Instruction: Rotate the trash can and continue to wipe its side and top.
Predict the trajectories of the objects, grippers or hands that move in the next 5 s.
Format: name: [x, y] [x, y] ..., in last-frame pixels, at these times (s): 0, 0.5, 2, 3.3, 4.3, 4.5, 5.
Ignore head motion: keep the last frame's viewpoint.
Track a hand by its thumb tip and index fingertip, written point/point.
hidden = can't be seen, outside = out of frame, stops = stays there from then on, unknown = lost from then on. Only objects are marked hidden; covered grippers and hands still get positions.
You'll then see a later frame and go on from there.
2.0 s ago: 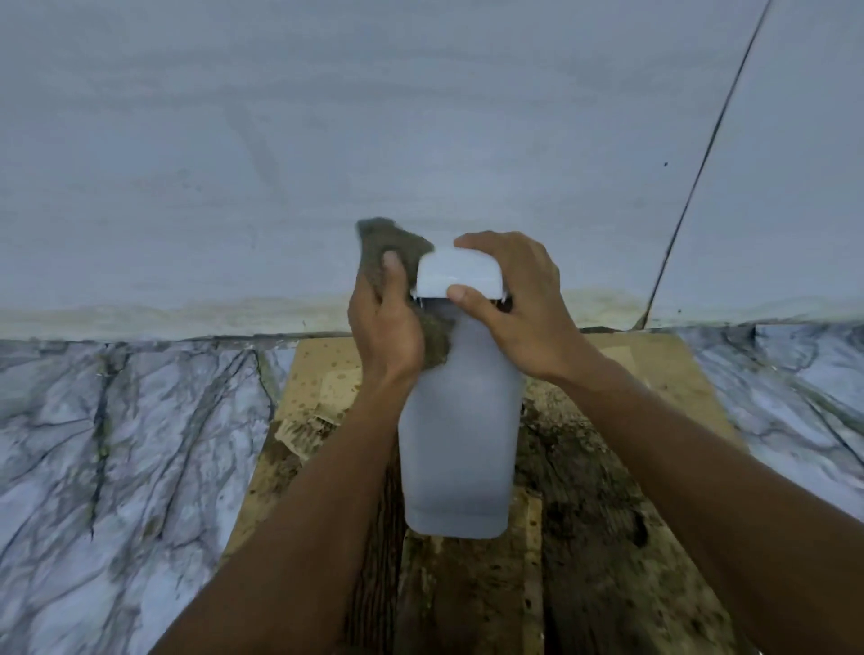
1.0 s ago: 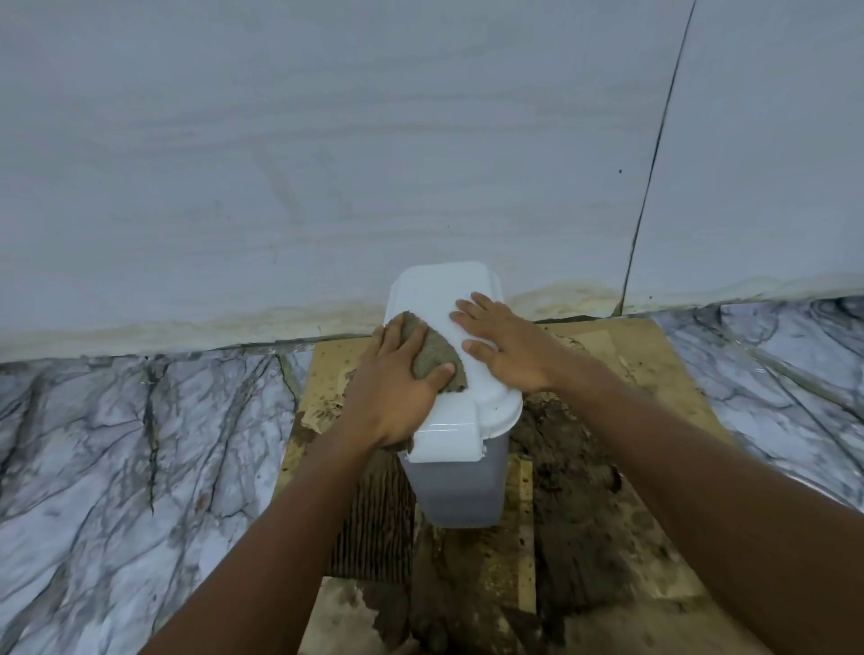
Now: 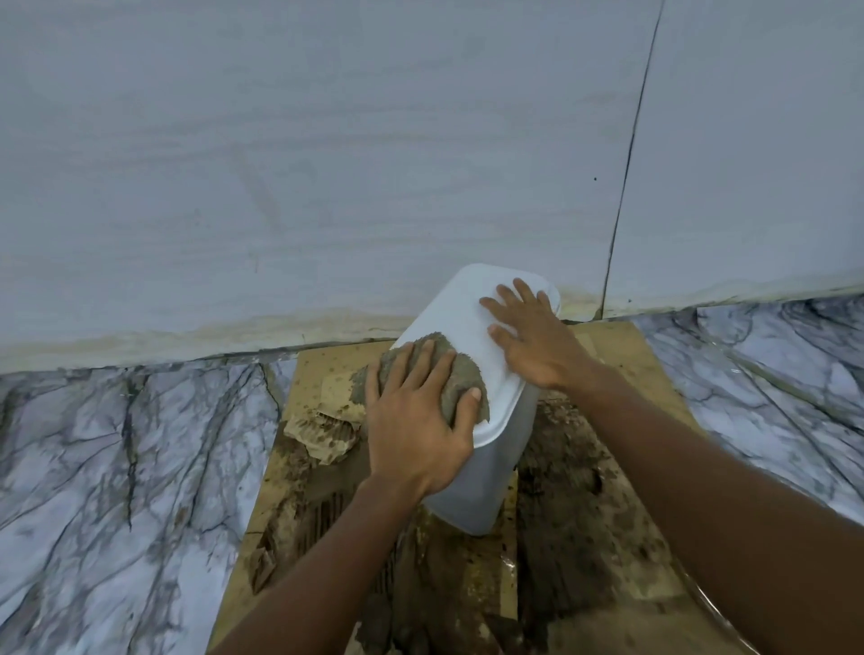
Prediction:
grey pedal trash can with white lid: [479, 394] [443, 357] [430, 381] [425, 373] [433, 356] [433, 351] [426, 344]
grey-brown rag: [429, 378] [381, 300] [353, 341] [364, 326] [377, 315] [380, 318] [460, 311]
left hand: [471, 389]/[452, 352] [398, 304]/[393, 281] [377, 356]/[378, 312] [396, 318]/[363, 301] [402, 331]/[380, 294] [402, 331]/[376, 298] [496, 326]/[481, 289]
right hand: [492, 323]/[485, 296] [459, 314]/[466, 282] [448, 377]/[455, 302] [443, 354]/[454, 290] [445, 284]/[462, 256] [453, 276]/[463, 252] [463, 261]/[463, 246]

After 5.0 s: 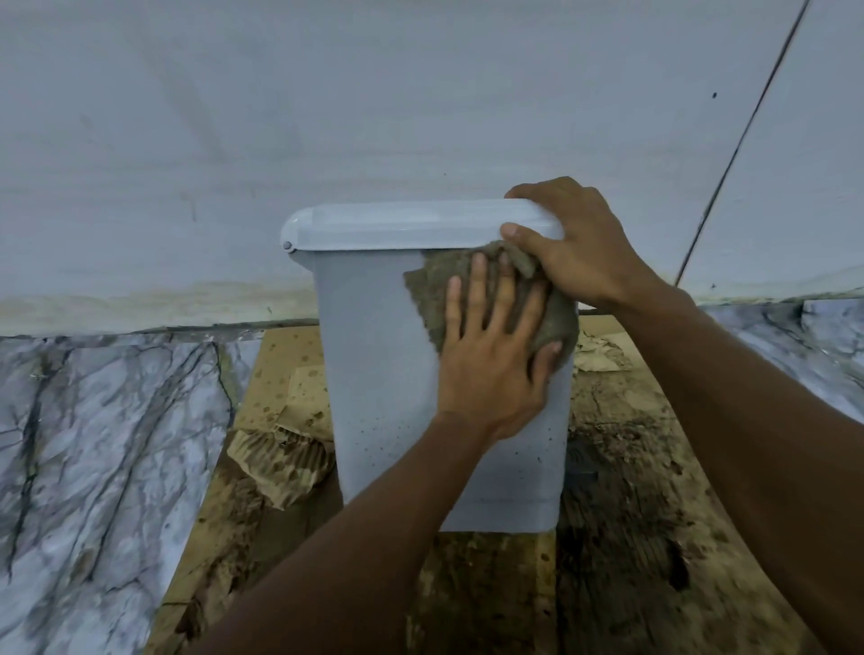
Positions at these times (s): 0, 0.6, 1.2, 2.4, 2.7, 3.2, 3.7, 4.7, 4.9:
grey-brown rag: [493, 304] [465, 299] [513, 366] [506, 462] [414, 334] [382, 373] [394, 462] [470, 293] [534, 404]
left hand: [553, 334]/[532, 269] [531, 318]/[497, 260] [559, 414]/[554, 334] [522, 507]/[540, 447] [463, 368]/[439, 301] [424, 402]/[397, 336] [434, 490]/[413, 428] [534, 314]/[490, 257] [570, 449]/[572, 385]

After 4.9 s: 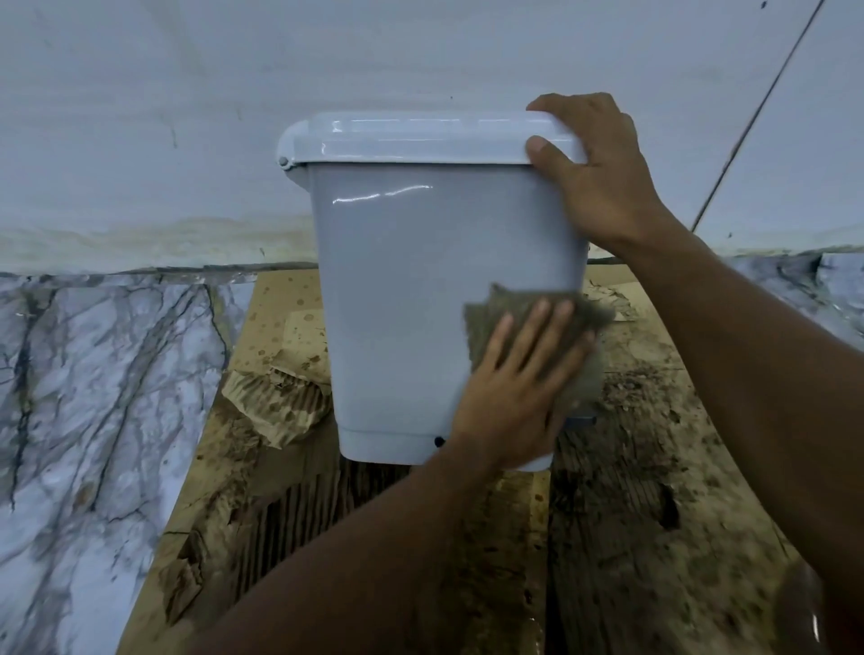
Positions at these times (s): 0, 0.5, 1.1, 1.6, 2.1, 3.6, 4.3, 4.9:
grey pedal trash can with white lid: [443, 284] [445, 292] [445, 290] [448, 305] [435, 307] [443, 365] [494, 460] [497, 390]
grey-brown rag: [537, 347] [390, 294] [378, 406] [370, 236] [513, 251] [340, 236] [340, 325] [424, 259]
left hand: [571, 393]/[579, 327] [438, 316]/[399, 252] [416, 410]/[355, 374] [409, 247]/[347, 198] [576, 289]/[558, 209] [369, 162]/[362, 139] [451, 320]/[387, 189] [521, 239]/[463, 160]
right hand: [536, 140]/[531, 109] [534, 142]/[529, 109] [536, 142]/[533, 108] [545, 162]/[544, 120] [540, 156]/[537, 118] [553, 315]/[570, 231] [578, 578]/[657, 335] [558, 476]/[595, 250]

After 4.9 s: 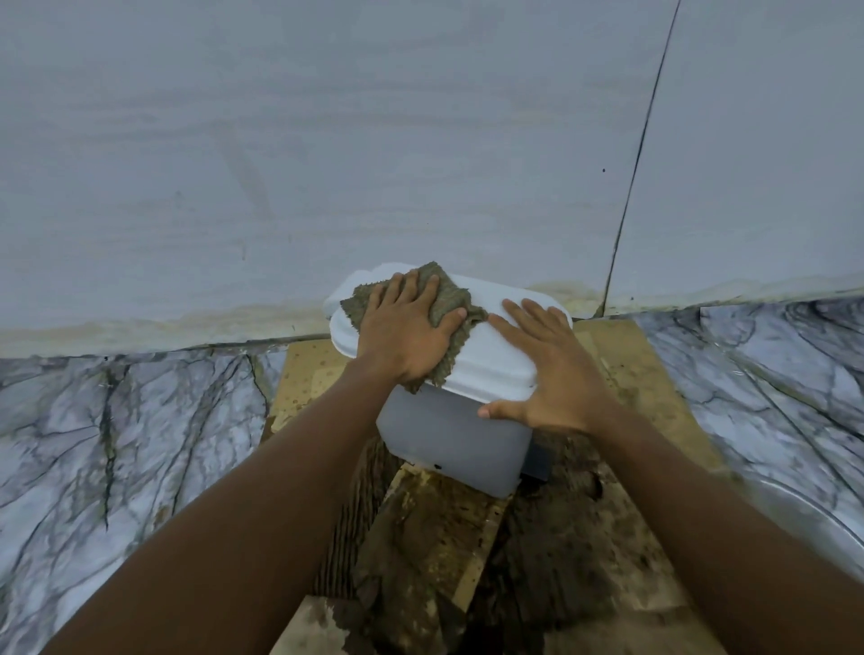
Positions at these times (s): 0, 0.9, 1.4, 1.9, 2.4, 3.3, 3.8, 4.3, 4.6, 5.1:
grey pedal trash can with white lid: [455, 378] [432, 374] [455, 389] [488, 395] [455, 370] [470, 393] [447, 380] [467, 394] [481, 402] [477, 399]
grey-brown rag: [416, 317] [396, 305] [411, 326] [454, 332] [425, 286] [439, 344] [416, 320] [435, 361] [449, 366] [454, 364]
left hand: [460, 305]/[432, 270] [430, 292]/[422, 260] [456, 326]/[441, 278] [491, 329]/[476, 289] [447, 271]/[446, 250] [448, 311]/[420, 294] [435, 296]/[419, 277] [459, 361]/[436, 317] [477, 379]/[456, 327] [479, 397]/[489, 337]
right hand: [479, 404]/[493, 308] [465, 410]/[448, 307] [453, 458]/[466, 355] [508, 455]/[505, 345] [425, 361]/[450, 290] [469, 420]/[494, 314] [430, 384]/[448, 286] [473, 423]/[493, 327] [478, 439]/[517, 347] [490, 436]/[508, 331]

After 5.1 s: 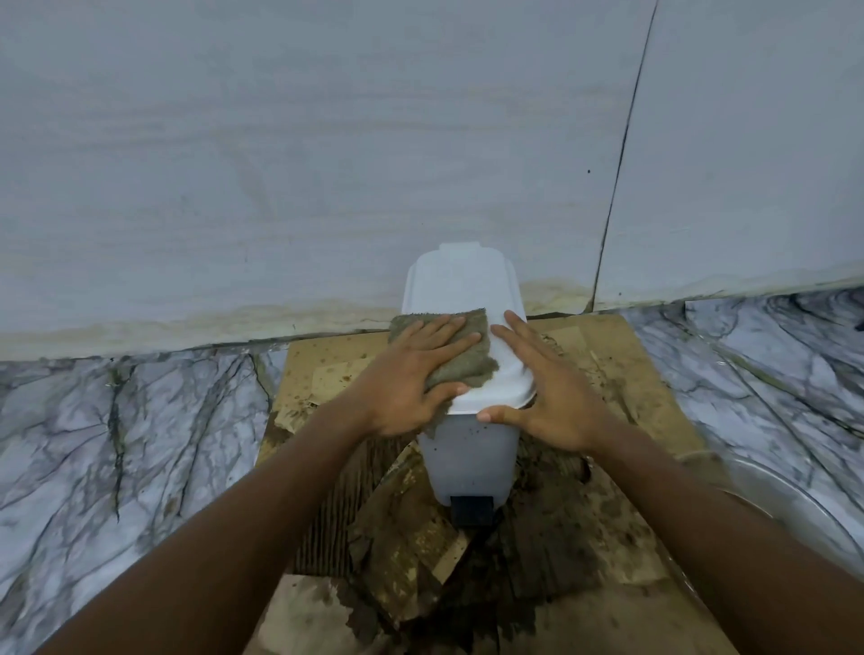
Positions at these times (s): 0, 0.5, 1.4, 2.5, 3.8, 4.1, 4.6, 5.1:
grey pedal trash can with white lid: [467, 382] [465, 381] [461, 379] [457, 317] [457, 312] stops
grey-brown rag: [445, 351] [446, 354] [442, 370] [454, 295] [470, 309] [455, 351] [440, 364] [446, 274]
left hand: [468, 380]/[477, 326] [466, 377]/[448, 317] [458, 366]/[429, 332] [479, 311]/[444, 259] [500, 334]/[494, 282] [470, 377]/[480, 330] [448, 366]/[410, 330] [471, 272]/[424, 238]
right hand: [479, 414]/[495, 320] [474, 404]/[493, 319] [488, 398]/[492, 318] [465, 228]/[464, 210] [467, 223]/[464, 205] stops

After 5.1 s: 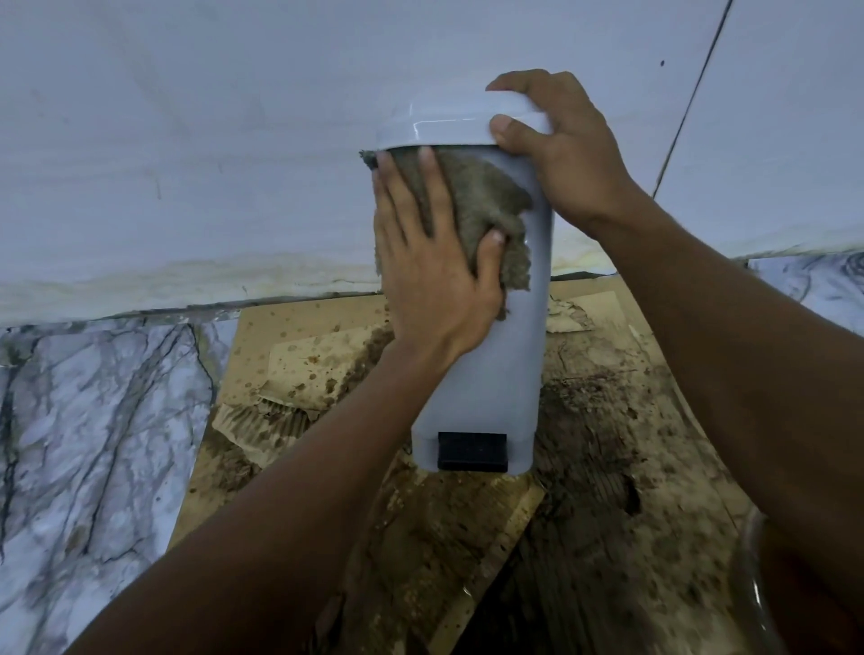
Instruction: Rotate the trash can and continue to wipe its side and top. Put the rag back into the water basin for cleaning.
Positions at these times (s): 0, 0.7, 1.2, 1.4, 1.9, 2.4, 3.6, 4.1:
grey pedal trash can with white lid: [473, 284] [472, 280] [472, 299] [477, 319] [486, 378] [479, 433] [490, 457] [490, 457]
grey-brown rag: [452, 223] [526, 364] [445, 264] [442, 264] [415, 258] [447, 321] [506, 454] [728, 501]
left hand: [495, 220]/[415, 157] [550, 429]/[533, 390] [480, 278]/[407, 204] [456, 253]/[373, 206] [431, 257]/[435, 229] [475, 320]/[463, 266] [492, 398]/[457, 346] [676, 417]/[689, 384]
right hand: [497, 123]/[489, 94] [497, 124]/[489, 93] [495, 140]/[488, 102] [500, 164]/[495, 122] [512, 345]/[515, 269] [492, 479]/[549, 335] [581, 396]/[562, 376] outside

